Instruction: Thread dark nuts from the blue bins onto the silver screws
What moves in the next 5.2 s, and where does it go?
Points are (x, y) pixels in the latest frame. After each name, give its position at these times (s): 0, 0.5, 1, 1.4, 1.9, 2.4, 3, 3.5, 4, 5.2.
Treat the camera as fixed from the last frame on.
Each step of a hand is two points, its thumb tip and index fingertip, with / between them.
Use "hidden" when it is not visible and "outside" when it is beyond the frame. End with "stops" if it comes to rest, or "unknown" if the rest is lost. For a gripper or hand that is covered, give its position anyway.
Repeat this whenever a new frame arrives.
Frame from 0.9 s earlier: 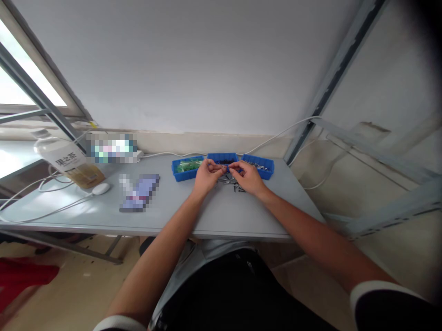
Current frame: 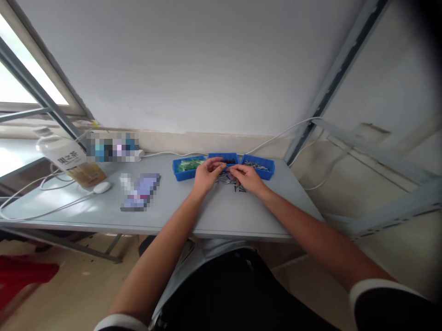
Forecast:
silver screw: (229, 169) (230, 172) (229, 166) (229, 171) (230, 173) (229, 166) (230, 168) (225, 164) (244, 164) hidden
dark nut: (230, 171) (231, 171) (230, 171) (230, 172) (232, 170) (230, 170) (231, 170) (228, 170) (246, 166) hidden
left hand: (226, 166)/(223, 159) (231, 173)/(231, 170) (230, 171)/(230, 168) (230, 172)/(230, 170) (231, 174)/(232, 170) (230, 170)/(231, 169) (230, 170)/(232, 169) (226, 169)/(229, 167) (221, 168)/(225, 165) (222, 167)/(226, 166)
right hand: (230, 170)/(227, 171) (229, 174)/(227, 174) (229, 174)/(227, 176) (230, 172)/(227, 173) (231, 173)/(228, 170) (229, 173)/(228, 176) (230, 172)/(228, 175) (228, 170)/(227, 175) (250, 155)/(245, 161) (231, 177)/(228, 176)

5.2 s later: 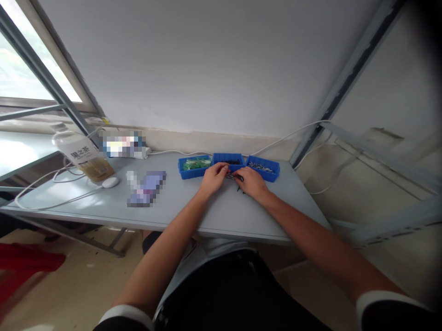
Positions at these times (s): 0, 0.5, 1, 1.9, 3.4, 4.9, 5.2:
left hand: (227, 168)/(230, 166) (230, 170)/(233, 166) (234, 171)/(231, 157) stops

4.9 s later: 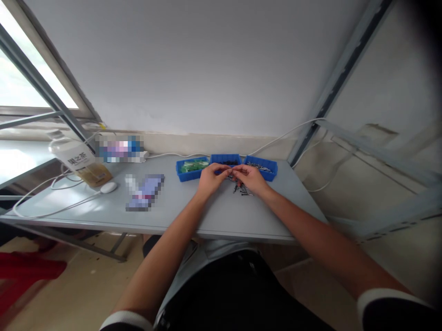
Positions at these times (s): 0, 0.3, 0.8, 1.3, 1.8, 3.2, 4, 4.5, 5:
silver screw: (231, 170) (231, 171) (232, 172) (232, 169) (229, 170) (233, 170) (228, 164) (244, 162) hidden
dark nut: (233, 169) (233, 170) (234, 171) (234, 167) (231, 173) (235, 170) (231, 169) (246, 165) hidden
right hand: (232, 172)/(231, 171) (231, 173)/(231, 172) (231, 173)/(229, 171) (235, 168)/(234, 169) (229, 175)/(231, 177) (232, 174)/(232, 172) (231, 172)/(231, 175) (246, 159)/(245, 164) (234, 183)/(233, 178)

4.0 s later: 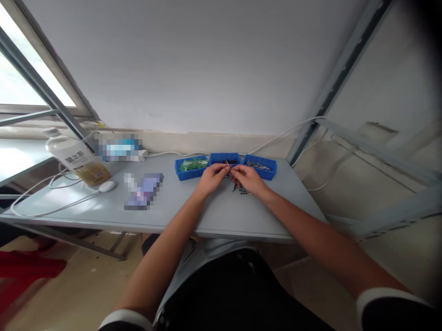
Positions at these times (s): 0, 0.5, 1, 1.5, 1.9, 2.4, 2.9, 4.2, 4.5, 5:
silver screw: (227, 163) (244, 161) hidden hidden hidden hidden hidden hidden hidden hidden
dark nut: (231, 168) (246, 164) hidden hidden hidden hidden hidden hidden hidden hidden
right hand: (230, 171)/(230, 174) (246, 158)/(244, 163) (234, 182)/(233, 177) (236, 177)/(232, 176) (234, 171)/(232, 170) (230, 174)/(229, 174) (231, 171)/(231, 171) (230, 171)/(230, 177) (229, 173)/(229, 175) (231, 173)/(232, 170)

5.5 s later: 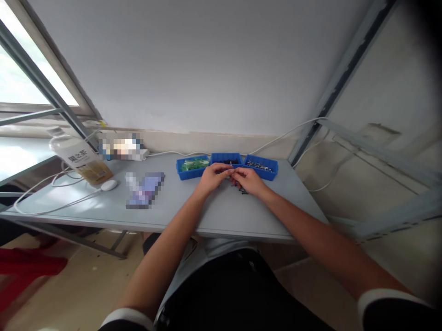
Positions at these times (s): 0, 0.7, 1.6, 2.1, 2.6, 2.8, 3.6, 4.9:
right hand: (230, 173)/(231, 178) (232, 172)/(228, 172) (229, 174)/(230, 181) (231, 173)/(230, 174) (231, 174)/(230, 177) (231, 174)/(231, 179) (230, 173)/(230, 178) (242, 176)/(249, 177)

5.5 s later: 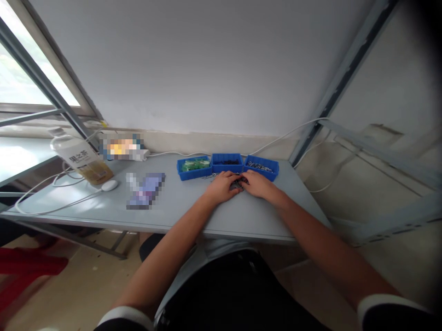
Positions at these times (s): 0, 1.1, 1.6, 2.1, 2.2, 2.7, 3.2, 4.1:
left hand: (241, 191)/(243, 178) (231, 174)/(234, 170) (232, 173)/(234, 171) (233, 172)/(233, 171) (233, 173)/(233, 171) (236, 175)/(235, 172) (234, 171)/(234, 170) (233, 171)/(232, 169)
right hand: (241, 183)/(241, 180) (234, 172)/(236, 169) (233, 176)/(232, 177) (232, 176)/(231, 176) (232, 175)/(231, 175) (235, 174)/(233, 171) (232, 175)/(232, 177) (234, 173)/(235, 171)

